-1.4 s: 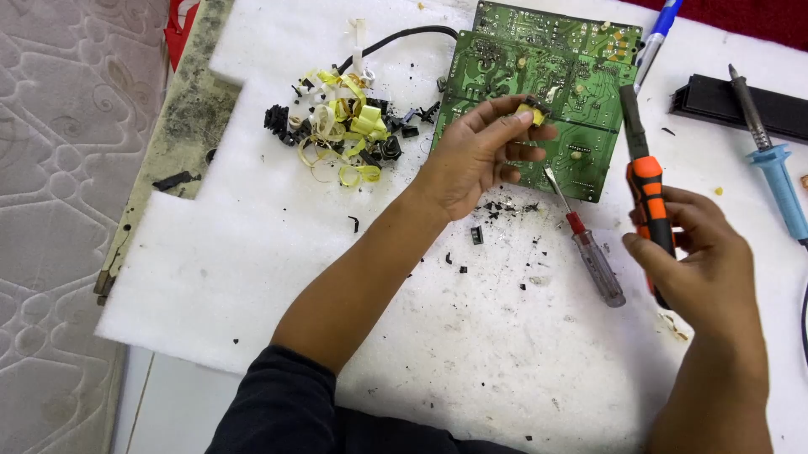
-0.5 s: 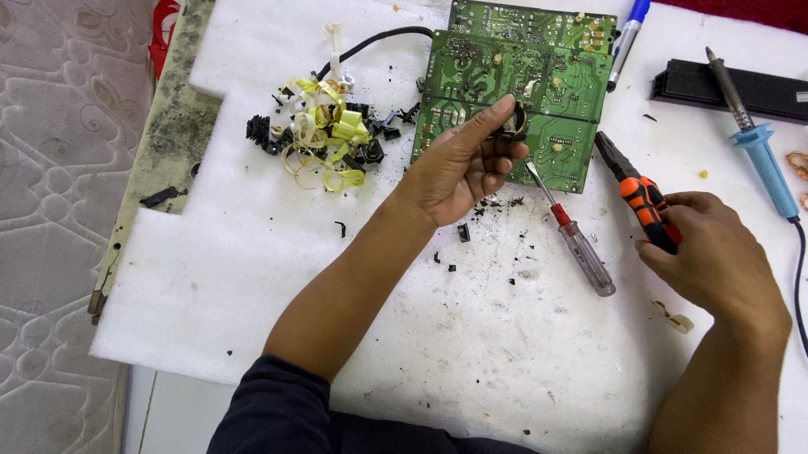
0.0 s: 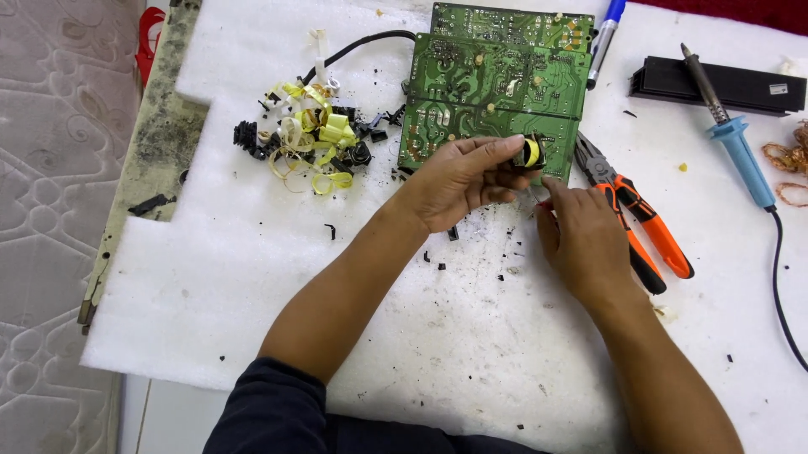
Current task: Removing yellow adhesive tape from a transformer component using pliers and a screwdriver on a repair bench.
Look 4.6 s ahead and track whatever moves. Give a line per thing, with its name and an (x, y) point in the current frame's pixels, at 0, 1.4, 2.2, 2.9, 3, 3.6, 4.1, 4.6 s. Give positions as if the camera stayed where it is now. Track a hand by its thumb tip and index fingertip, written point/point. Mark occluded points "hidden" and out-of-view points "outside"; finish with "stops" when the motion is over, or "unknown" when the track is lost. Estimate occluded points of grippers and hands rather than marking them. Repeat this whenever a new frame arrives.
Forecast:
small black transformer with yellow tape: (530, 153) (540, 171) (529, 188) (531, 189) (527, 182) (528, 175) (525, 177) (524, 148)
screwdriver with clear and red handle: (544, 204) (558, 217) hidden hidden (604, 196) (623, 231) (644, 233) (658, 224)
strip of yellow tape: hidden hidden (544, 184) (562, 179) (562, 174) (576, 165) (598, 167) (601, 143)
left hand: (515, 142)/(527, 152) (529, 164)/(538, 165) (536, 200)/(533, 183) (541, 199)/(544, 174) (547, 200)/(546, 170) (539, 195)/(533, 163) (536, 189)/(528, 171) (525, 165)/(523, 137)
right hand: (545, 207)/(548, 182) (560, 226)/(559, 168) (577, 219)/(562, 179) (599, 219)/(591, 175) (607, 214)/(599, 169) (633, 211)/(642, 161) (657, 214)/(682, 163) (670, 196)/(696, 138)

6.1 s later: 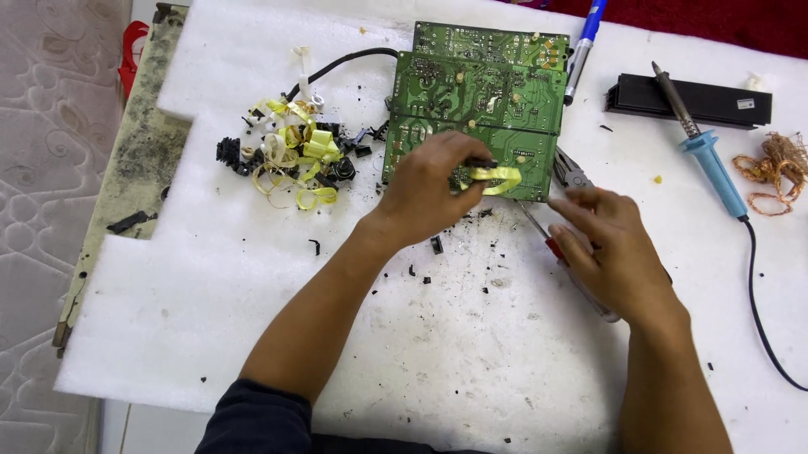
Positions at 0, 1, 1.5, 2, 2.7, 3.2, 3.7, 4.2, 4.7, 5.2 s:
small black transformer with yellow tape: (477, 170) (516, 203) (508, 194) (486, 168) (532, 226) (413, 133) (425, 149) (504, 200) stops
screwdriver with clear and red handle: (564, 257) (540, 237) (540, 237) (540, 237) (540, 237) (540, 237) (540, 240) (546, 258) (551, 257) (533, 258)
strip of yellow tape: (504, 178) (545, 223) (526, 239) (552, 234) hidden hidden (359, 129) stops
left hand: (481, 181)/(489, 159) (523, 217)/(525, 195) (512, 199)/(514, 179) (495, 182)/(484, 155) (532, 245)/(541, 212) (421, 160)/(418, 136) (432, 168)/(435, 138) (495, 210)/(512, 173) (498, 213)/(514, 183) (502, 215)/(519, 185)
right hand: (557, 233)/(550, 201) (566, 229)/(560, 246) (530, 250)/(535, 262) (588, 215)/(574, 229) (551, 226)/(552, 206) (554, 235)/(562, 234) (561, 239)/(554, 234) (538, 257)/(533, 210) (537, 262)/(528, 205) (529, 263)/(519, 209)

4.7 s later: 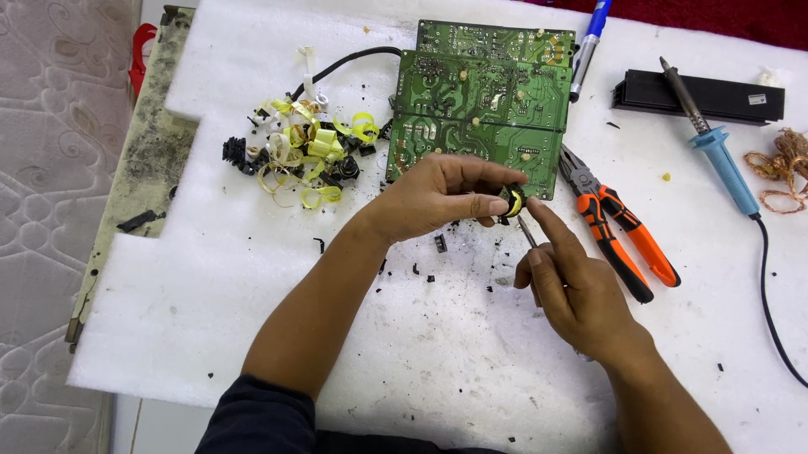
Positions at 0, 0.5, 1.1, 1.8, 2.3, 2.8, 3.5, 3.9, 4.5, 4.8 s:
small black transformer with yellow tape: (511, 201) (508, 203) (512, 202) (511, 208) (513, 209) (504, 211) (516, 203) (516, 190) (530, 193) (534, 192)
screwdriver with clear and red handle: (537, 252) (521, 253) (552, 258) (554, 262) (559, 260) (542, 256) (584, 265) (595, 288) (644, 285) hidden
left hand: (501, 211)/(517, 180) (504, 212)/(522, 183) (510, 206)/(523, 180) (510, 215)/(526, 188) (511, 214)/(529, 191) (507, 219)/(521, 193) (512, 206)/(529, 183) (505, 195)/(531, 164) (520, 201)/(540, 168) (526, 203)/(540, 163)
right hand: (541, 260)/(531, 202) (532, 261)/(523, 207) (541, 251)/(526, 210) (537, 264)/(528, 214) (543, 265)/(528, 216) (531, 264)/(521, 219) (547, 247)/(529, 207) (544, 243)/(529, 202) (552, 242)/(542, 205) (561, 241)/(547, 200)

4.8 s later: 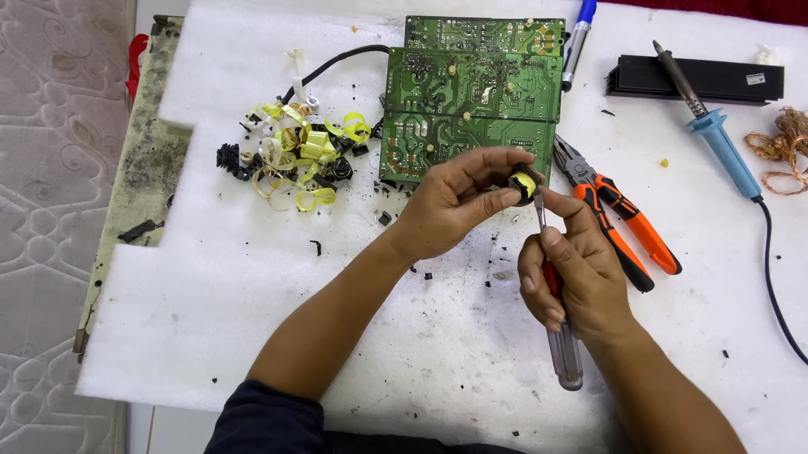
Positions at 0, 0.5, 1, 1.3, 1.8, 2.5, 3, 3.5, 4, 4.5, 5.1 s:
small black transformer with yellow tape: (524, 185) (531, 189) (527, 182) (527, 185) (528, 188) (530, 193) (525, 193) (527, 188) (511, 206) (505, 210) (509, 205)
screwdriver with clear and red handle: (553, 282) (549, 284) (549, 279) (543, 276) (549, 280) (557, 290) (584, 291) (569, 278) (558, 263) (547, 257) (550, 242)
left hand: (516, 197)/(529, 156) (522, 198)/(536, 161) (520, 189)/(537, 148) (523, 196)/(532, 150) (518, 194)/(530, 157) (521, 206)/(532, 163) (515, 203)/(530, 162) (515, 190)/(531, 157) (511, 201)/(526, 181) (505, 208)/(517, 188) (508, 200)/(524, 181)
right hand: (552, 234)/(537, 193) (553, 234)/(542, 200) (553, 232)/(541, 193) (547, 235)/(543, 195) (551, 235)/(543, 194) (554, 236)/(541, 207) (565, 232)/(539, 208) (571, 221)/(544, 192) (541, 255)/(531, 206) (534, 257)/(517, 220) (546, 240)/(533, 207)

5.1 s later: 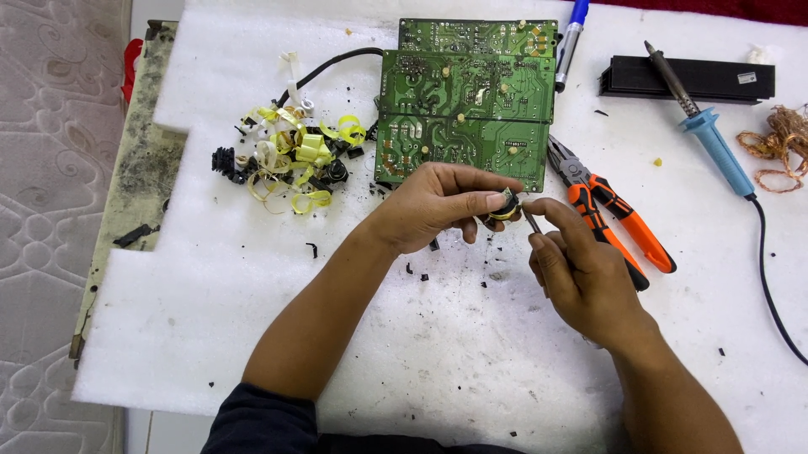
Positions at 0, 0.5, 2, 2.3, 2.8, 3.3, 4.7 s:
small black transformer with yellow tape: (502, 207) (500, 226) (507, 193) (506, 187) (500, 186) (525, 219) (500, 173)
screwdriver with clear and red handle: (543, 243) (548, 239) (540, 278) (548, 275) (517, 286) (517, 286) (561, 238)
left hand: (501, 202)/(517, 182) (493, 236)/(507, 209) (511, 198)/(517, 182) (509, 203)/(513, 176) (496, 202)/(504, 169) (525, 220)/(540, 207) (480, 174)/(510, 143)
right hand: (540, 241)/(527, 208) (546, 239)/(534, 209) (524, 239)/(523, 194) (538, 227)/(527, 192) (512, 228)/(506, 219) (531, 226)/(544, 218) (559, 227)/(538, 211)

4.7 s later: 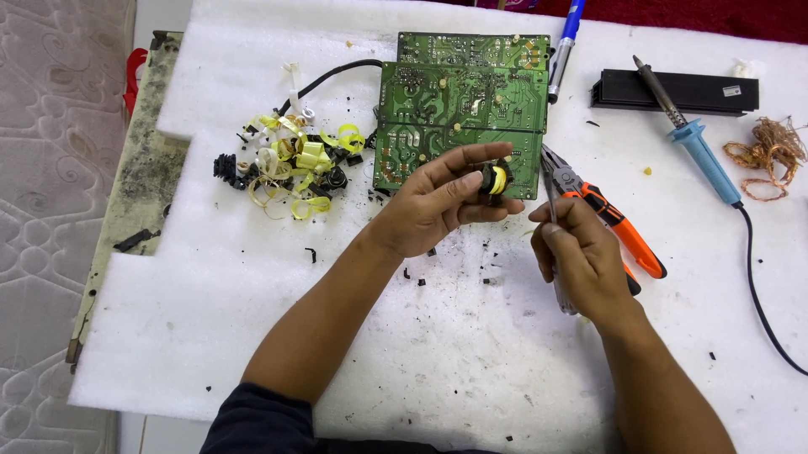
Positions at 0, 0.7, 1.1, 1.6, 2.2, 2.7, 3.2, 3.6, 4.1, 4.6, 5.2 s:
small black transformer with yellow tape: (496, 179) (499, 201) (499, 195) (509, 195) (496, 182) (523, 210) (514, 203) (500, 193) (504, 198) stops
screwdriver with clear and red handle: (555, 242) (543, 270) (539, 265) (534, 229) (512, 253) (533, 263) (517, 246) (572, 218) (547, 277) (546, 283) (538, 278)
left hand: (476, 179)/(505, 150) (487, 198)/(517, 175) (489, 196)/(514, 167) (496, 194)/(516, 164) (480, 185)/(502, 154) (514, 218)/(531, 184) (515, 217)/(523, 179) (502, 204)/(514, 174) (506, 201)/(520, 179) stops
right hand: (553, 231)/(533, 216) (537, 248)/(520, 199) (530, 246)/(518, 202) (543, 237)/(529, 197) (513, 234)/(510, 217) (533, 227)/(542, 216) (522, 258)/(521, 243) (578, 217)/(557, 192) (540, 244)/(522, 193) stops

